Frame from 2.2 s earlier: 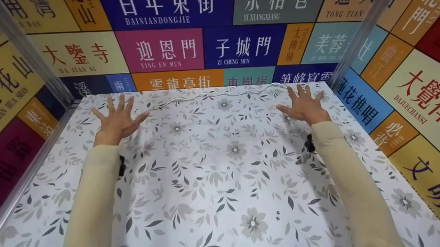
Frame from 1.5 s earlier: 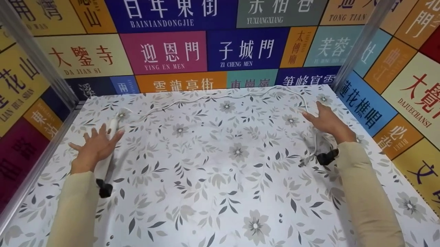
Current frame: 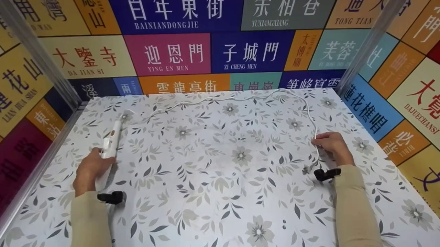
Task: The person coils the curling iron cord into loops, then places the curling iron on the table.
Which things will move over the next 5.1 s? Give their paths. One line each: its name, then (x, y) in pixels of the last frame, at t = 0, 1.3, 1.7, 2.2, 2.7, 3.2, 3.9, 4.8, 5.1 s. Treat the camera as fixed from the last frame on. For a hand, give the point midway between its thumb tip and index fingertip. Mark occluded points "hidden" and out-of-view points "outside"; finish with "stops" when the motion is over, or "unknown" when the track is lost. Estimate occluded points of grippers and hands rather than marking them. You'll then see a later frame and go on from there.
white curling iron with cord: (110, 147) (120, 138) (134, 135) (152, 126) (179, 118) (192, 115) (197, 116) (199, 121) (196, 122)
left hand: (113, 152) (122, 138) (138, 135) (158, 127) (183, 120) (196, 118) (201, 118) (202, 123) (200, 124)
right hand: (318, 136) (309, 119) (317, 112) (326, 104) (332, 100) (325, 107) (304, 112) (235, 117) (226, 123)

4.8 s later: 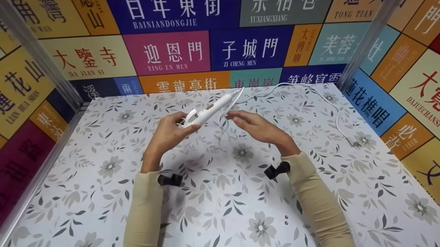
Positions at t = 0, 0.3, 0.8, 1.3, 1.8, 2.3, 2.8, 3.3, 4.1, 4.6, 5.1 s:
white curling iron with cord: (199, 119) (196, 119) (198, 124) (203, 141) (203, 136) (198, 125) (200, 127) (207, 136) (207, 135) (200, 125) (201, 124)
left hand: (202, 121) (200, 121) (200, 126) (205, 143) (207, 138) (200, 126) (203, 128) (209, 138) (211, 136) (204, 126) (205, 125)
right hand: (235, 113) (226, 120) (236, 126) (241, 124) (240, 120) (236, 126) (244, 132) (248, 118) (242, 118) (236, 120) (239, 123)

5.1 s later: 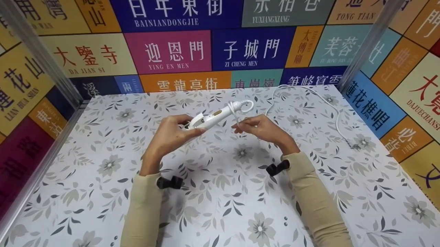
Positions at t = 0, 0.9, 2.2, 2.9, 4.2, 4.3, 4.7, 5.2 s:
white curling iron with cord: (201, 123) (210, 141) (202, 122) (209, 132) (206, 129) (204, 127) (202, 122) (203, 123)
left hand: (206, 125) (216, 142) (208, 122) (212, 131) (209, 129) (208, 126) stops
right hand: (240, 124) (249, 122) (242, 126) (250, 123) (241, 118) (240, 117) (239, 123) (244, 122)

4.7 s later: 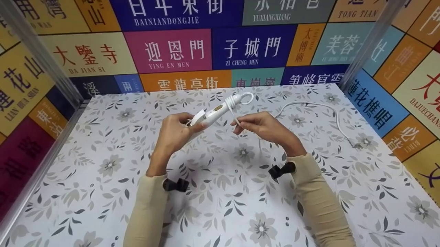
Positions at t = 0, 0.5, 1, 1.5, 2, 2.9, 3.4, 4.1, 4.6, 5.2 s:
white curling iron with cord: (202, 121) (203, 123) (212, 137) (215, 140) (210, 130) (209, 124) (213, 130) (218, 140) (218, 141) (212, 130)
left hand: (207, 120) (208, 123) (216, 137) (218, 140) (214, 128) (213, 122) (218, 128) (222, 138) (222, 138) (217, 128)
right hand: (240, 122) (245, 122) (250, 118) (248, 119) (244, 118) (241, 126) (248, 124) (250, 122) (248, 123) (243, 120)

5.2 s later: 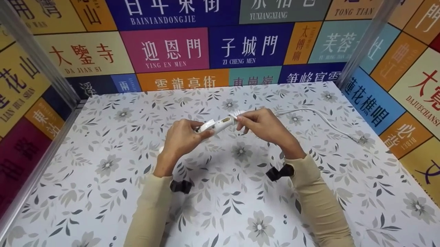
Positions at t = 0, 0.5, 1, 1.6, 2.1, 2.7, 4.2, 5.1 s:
white curling iron with cord: (210, 129) (201, 119) (205, 121) (214, 136) (217, 143) (210, 130) (214, 128) (220, 145)
left hand: (214, 127) (204, 115) (208, 118) (217, 133) (220, 141) (212, 128) (216, 125) (223, 142)
right hand: (240, 118) (236, 123) (241, 127) (252, 121) (246, 123) (238, 119) (241, 119) (246, 124)

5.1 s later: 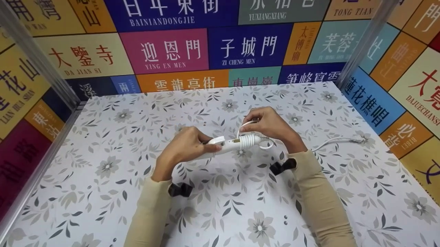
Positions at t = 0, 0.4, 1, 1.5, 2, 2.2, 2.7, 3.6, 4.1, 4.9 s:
white curling iron with cord: (219, 146) (217, 140) (209, 125) (206, 121) (209, 124) (212, 129) (219, 143) (217, 134) (211, 127) (205, 121)
left hand: (223, 143) (220, 140) (211, 123) (208, 118) (212, 121) (214, 125) (221, 142) (219, 133) (214, 125) (209, 117)
right hand: (245, 125) (241, 122) (237, 114) (236, 120) (238, 124) (240, 123) (244, 124) (240, 118) (237, 116) (239, 123)

